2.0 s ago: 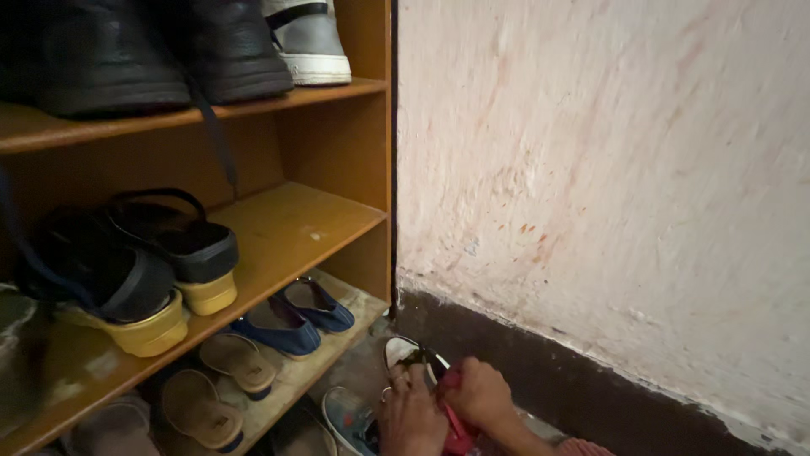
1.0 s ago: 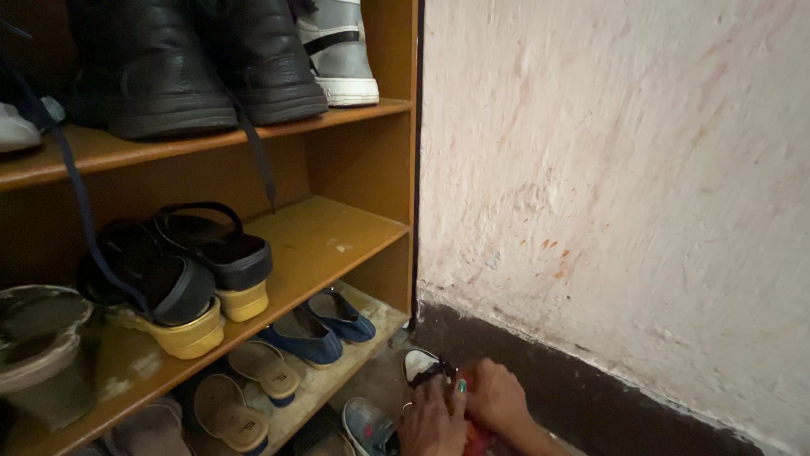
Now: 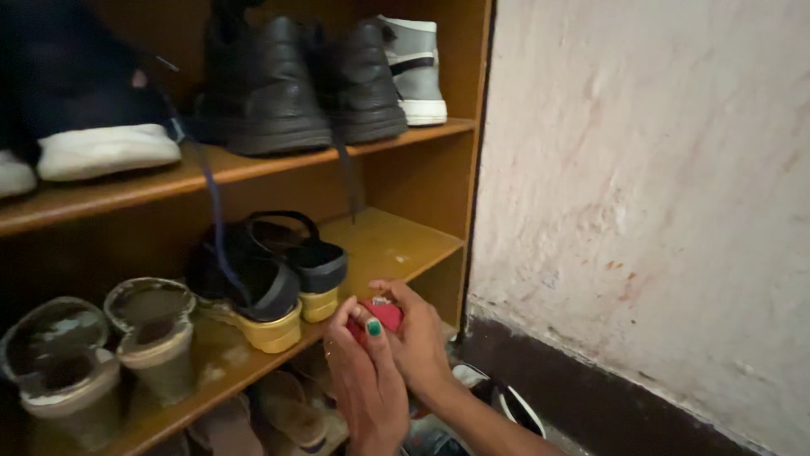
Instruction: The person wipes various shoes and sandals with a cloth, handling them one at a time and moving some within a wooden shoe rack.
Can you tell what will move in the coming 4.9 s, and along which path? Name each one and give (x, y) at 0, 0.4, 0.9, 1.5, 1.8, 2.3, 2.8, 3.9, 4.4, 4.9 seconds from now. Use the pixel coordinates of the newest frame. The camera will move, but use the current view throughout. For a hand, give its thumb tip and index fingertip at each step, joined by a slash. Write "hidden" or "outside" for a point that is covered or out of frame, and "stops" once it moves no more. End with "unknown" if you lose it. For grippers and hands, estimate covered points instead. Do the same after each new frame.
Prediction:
red cloth: (377, 318) (321, 297) (313, 306) (334, 340) (344, 321) (450, 402) outside (555, 421) (495, 294) (440, 243)
grey, white and black high-top sneaker: (502, 403) (502, 403) (502, 403) (502, 403) (502, 403) (502, 403) (502, 403) (510, 338) (456, 254) (412, 221)
left hand: (372, 321)/(353, 304) (318, 303)/(295, 278) (310, 298)/(281, 278) (298, 314)/(262, 291) (331, 333)/(304, 313) (446, 408)/(431, 389) (512, 440)/(499, 443) (526, 399)/(497, 382) (485, 308)/(453, 290) (437, 238)/(426, 222)
right hand: (355, 309)/(373, 289) (304, 286)/(325, 233) (300, 288)/(322, 240) (311, 297)/(334, 242) (328, 299)/(354, 253) (447, 398)/(453, 376) (525, 442)/(535, 407) (554, 373)/(571, 363) (495, 270)/(507, 259) (438, 218)/(453, 208)

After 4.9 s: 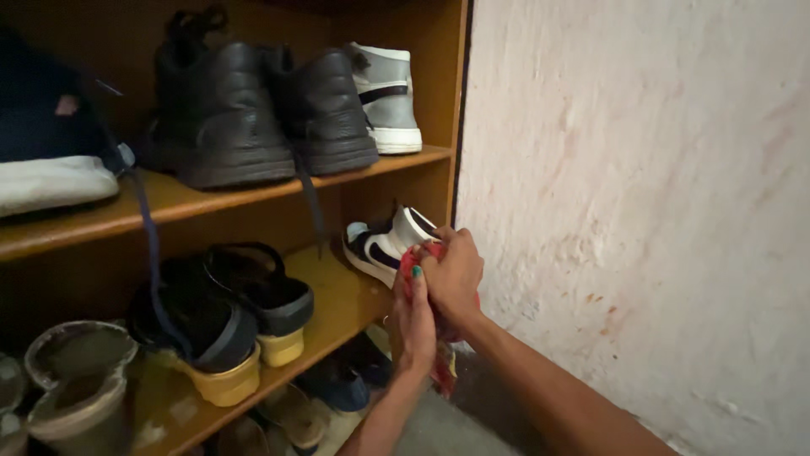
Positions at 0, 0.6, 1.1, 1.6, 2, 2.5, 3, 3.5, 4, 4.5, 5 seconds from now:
red cloth: (421, 272) (428, 284) (434, 277) (400, 279) (304, 377) (327, 362) (392, 340) (395, 348) (405, 350) (427, 334) (473, 353)
grey, white and black high-top sneaker: (392, 250) (398, 245) (396, 241) (406, 237) stops
black strap sandal: (196, 317) (196, 317) (196, 317) (196, 317) (185, 311) (234, 269) (300, 261) (320, 271) (316, 270) (318, 273) (334, 288)
black strap sandal: (266, 289) (266, 289) (266, 289) (266, 289) (260, 283) (298, 262) (356, 258) (367, 267) (363, 262) (362, 254) (377, 268)
left hand: (416, 269)/(408, 250) (419, 281)/(402, 272) (422, 269)/(404, 265) (397, 294)/(380, 261) (249, 340)/(200, 310) (280, 344)/(279, 292) (353, 323)/(355, 276) (362, 318)/(356, 282) (378, 321)/(371, 282) (397, 294)/(390, 263) (430, 309)/(422, 282)
right hand: (420, 246)/(436, 235) (420, 277)/(449, 237) (423, 265)/(448, 239) (388, 262)/(394, 246) (255, 332)/(278, 271) (303, 311)/(317, 276) (375, 297)/(388, 267) (379, 304)/(392, 277) (384, 296)/(393, 280) (405, 279)/(412, 271) (442, 288)/(449, 278)

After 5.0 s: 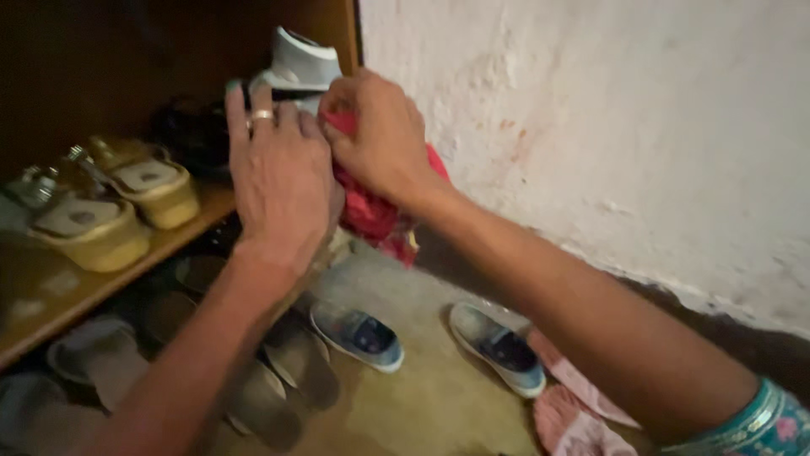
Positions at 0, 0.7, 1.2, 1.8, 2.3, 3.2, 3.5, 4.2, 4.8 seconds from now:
red cloth: (371, 190) (450, 176) (477, 149) (515, 121) (548, 148) (540, 219) (543, 237) (528, 311) (525, 331)
black strap sandal: (196, 137) (219, 145) stops
black strap sandal: (261, 127) (278, 139) stops
blue denim slip-on shoe: (497, 348) (497, 348) (497, 348) (497, 348) (497, 348) (497, 348) (497, 348) (497, 348) (518, 364)
left hand: (317, 149)/(303, 121) (426, 174)/(399, 171) (431, 140)/(439, 142) (446, 75)/(514, 64) (531, 90)/(559, 134) (527, 192)/(536, 213) (534, 216)/(535, 240) (518, 308)/(516, 325) (521, 358)/(504, 319)
right hand: (326, 123)/(332, 111) (425, 97)/(444, 94) (531, 104)/(534, 108) (486, 124)/(515, 82) (537, 122)/(570, 104) (534, 213)/(536, 198) (536, 235)/(536, 218) (520, 335)/(517, 307) (533, 351)/(532, 327)

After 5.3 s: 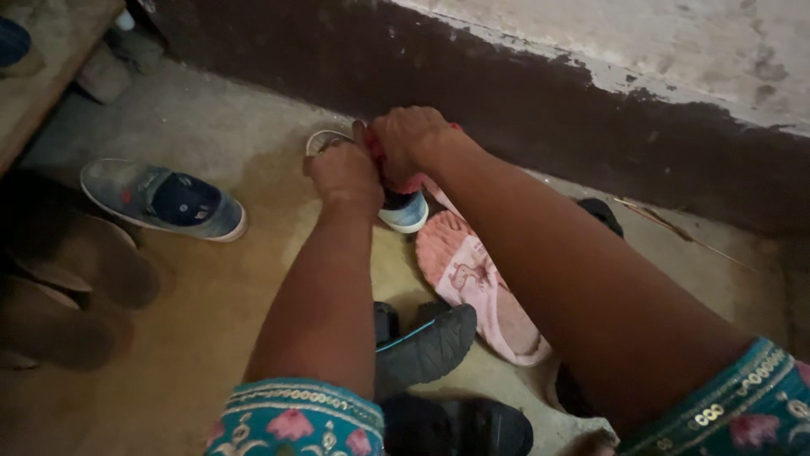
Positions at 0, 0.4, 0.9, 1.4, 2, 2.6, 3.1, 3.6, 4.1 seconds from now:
red cloth: (383, 155) (386, 161) (350, 109) outside outside outside outside outside hidden
blue denim slip-on shoe: (383, 190) (371, 192) (309, 153) outside hidden hidden hidden hidden hidden
left hand: (370, 179)/(353, 127) (363, 164)/(355, 149) (307, 135)/(283, 94) outside unknown
right hand: (391, 174)/(386, 152) (393, 180)/(380, 156) (354, 121)/(357, 96) outside outside outside outside outside unknown

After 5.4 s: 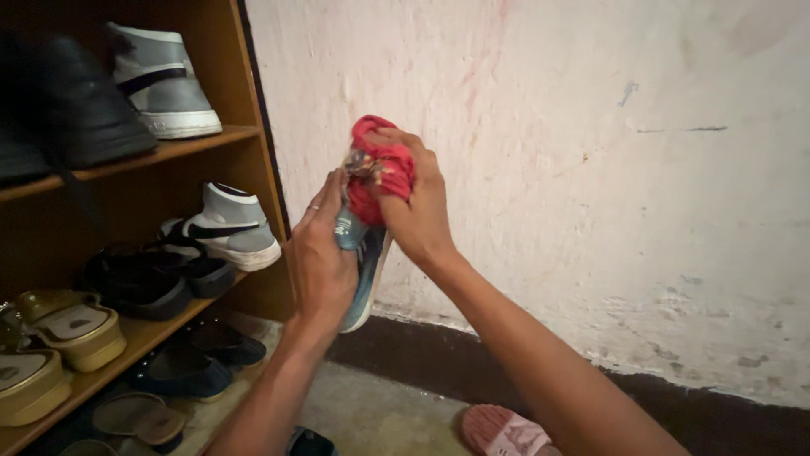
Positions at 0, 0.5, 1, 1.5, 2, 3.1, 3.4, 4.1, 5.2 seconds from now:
red cloth: (378, 171) (367, 239) (383, 160) (366, 239) (395, 157) (379, 169) (372, 209) (388, 171) (371, 172)
blue denim slip-on shoe: (363, 247) (353, 221) (362, 234) (354, 213) (358, 232) (364, 239) (351, 220) (346, 225) (359, 229)
left hand: (339, 223)/(337, 170) (326, 208)/(324, 170) (345, 217)/(334, 163) (336, 217)/(324, 167) (352, 225)/(330, 173) (344, 230)/(340, 178) (349, 213)/(328, 176) (326, 226)/(314, 170) (365, 206)/(313, 150)
right hand: (382, 178)/(374, 139) (374, 257)/(357, 232) (398, 168)/(390, 128) (359, 261)/(352, 231) (401, 177)/(399, 152) (384, 176)/(388, 143) (370, 229)/(370, 192) (400, 183)/(391, 159) (384, 199)/(357, 149)

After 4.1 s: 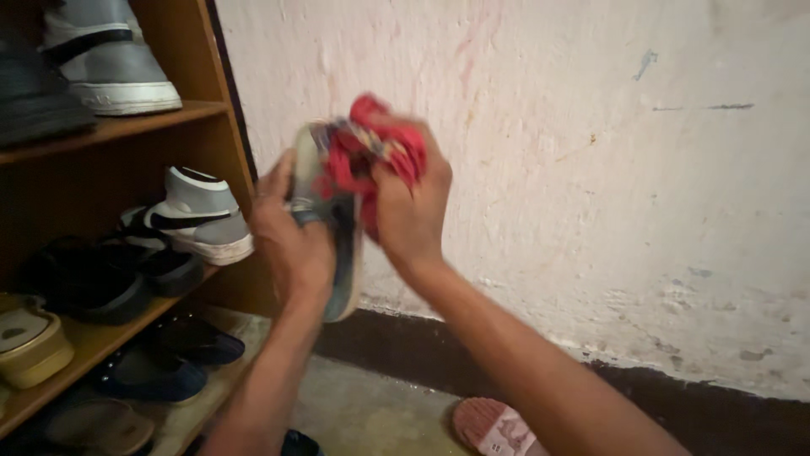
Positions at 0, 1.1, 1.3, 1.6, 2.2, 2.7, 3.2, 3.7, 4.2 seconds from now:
red cloth: (371, 155) (353, 156) (344, 200) (355, 273) (357, 216) (359, 278) (365, 250) (388, 255) (431, 244)
blue denim slip-on shoe: (327, 215) (339, 220) (329, 204) (318, 221) (343, 261) (318, 241) (333, 247) (327, 252) (375, 245)
left hand: (304, 216)/(289, 154) (346, 195)/(283, 130) (340, 198)/(262, 137) (302, 232)/(277, 159) (323, 247)/(329, 198) (296, 239)/(299, 196) (319, 248)/(320, 198) (308, 244)/(306, 192) (356, 241)/(357, 180)
right hand: (385, 169)/(374, 141) (368, 186)/(336, 130) (351, 232)/(329, 185) (361, 295)/(346, 253) (366, 241)/(349, 198) (371, 288)/(355, 264) (353, 282)/(346, 243) (404, 226)/(399, 221) (411, 203)/(416, 197)

